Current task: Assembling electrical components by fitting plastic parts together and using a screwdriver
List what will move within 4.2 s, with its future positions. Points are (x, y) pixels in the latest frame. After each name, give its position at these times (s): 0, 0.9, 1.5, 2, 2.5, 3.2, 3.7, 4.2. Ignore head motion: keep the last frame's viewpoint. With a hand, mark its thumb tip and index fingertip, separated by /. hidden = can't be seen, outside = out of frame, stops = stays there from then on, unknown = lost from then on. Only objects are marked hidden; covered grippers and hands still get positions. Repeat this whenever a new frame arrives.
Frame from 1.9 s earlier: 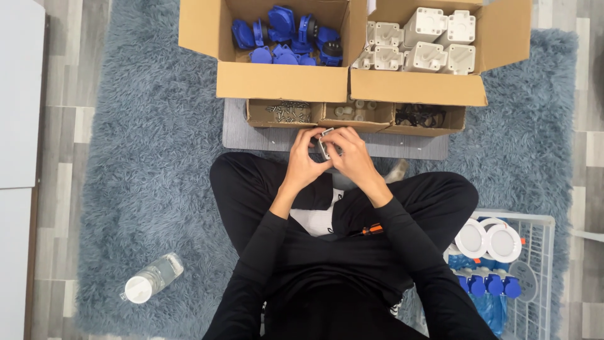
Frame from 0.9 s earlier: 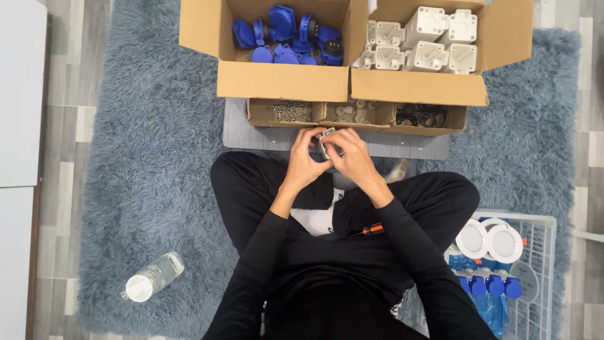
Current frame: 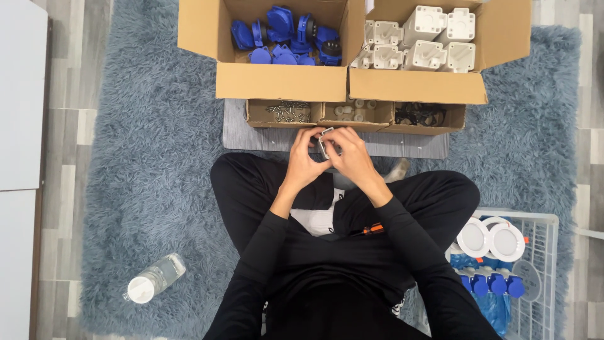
right hand: (326, 141)/(322, 140) (327, 142)/(322, 142) (329, 145)/(325, 144) (332, 143)/(327, 141) (354, 133)/(351, 129) (355, 137)/(353, 135) (331, 141)/(328, 139) (328, 138)/(324, 137)

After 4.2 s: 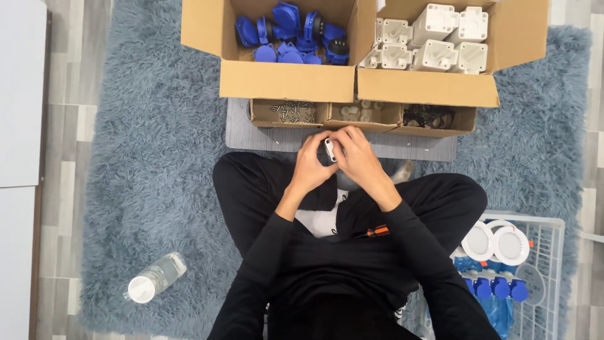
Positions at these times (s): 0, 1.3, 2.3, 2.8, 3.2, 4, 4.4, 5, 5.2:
right hand: (334, 141)/(329, 139) (336, 139)/(331, 139) (335, 140)/(331, 141) (335, 140)/(330, 139) (335, 141)/(330, 141) (337, 139)/(332, 140) (337, 138)/(333, 138) (342, 141)/(337, 140) (354, 143)/(349, 142)

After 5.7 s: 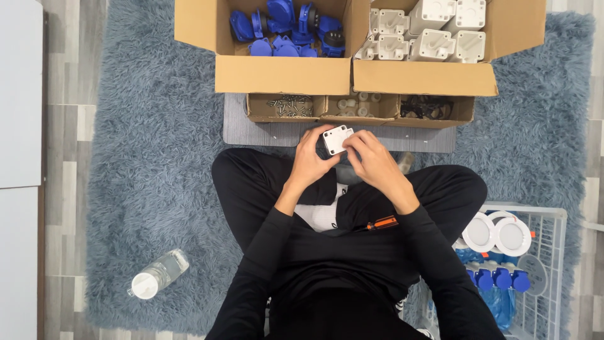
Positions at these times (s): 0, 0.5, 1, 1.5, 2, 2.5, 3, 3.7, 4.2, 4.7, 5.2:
right hand: (350, 147)/(345, 147) (356, 140)/(351, 137) (365, 135)/(360, 131) (361, 136)/(358, 132) (333, 141)/(331, 137) (335, 139)/(330, 138) (336, 138)/(330, 137) (336, 140)/(331, 139) (335, 140)/(330, 139) (335, 140)/(331, 138) (340, 143)/(336, 141)

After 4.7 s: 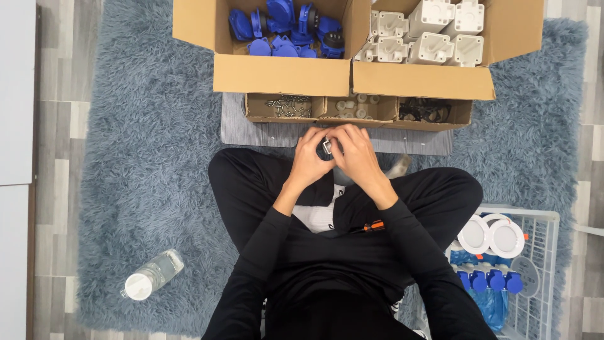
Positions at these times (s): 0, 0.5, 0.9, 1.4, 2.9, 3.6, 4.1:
left hand: (341, 157)/(336, 129) (339, 159)/(337, 128) (340, 158)/(336, 128) (342, 158)/(336, 129) (339, 160)/(340, 131) (338, 161)/(335, 128) (316, 147)/(315, 129)
right hand: (333, 139)/(328, 137) (338, 142)/(334, 140) (339, 143)/(335, 141) (340, 143)/(335, 141) (348, 139)/(343, 136) (352, 136)/(346, 133) (353, 142)/(347, 140)

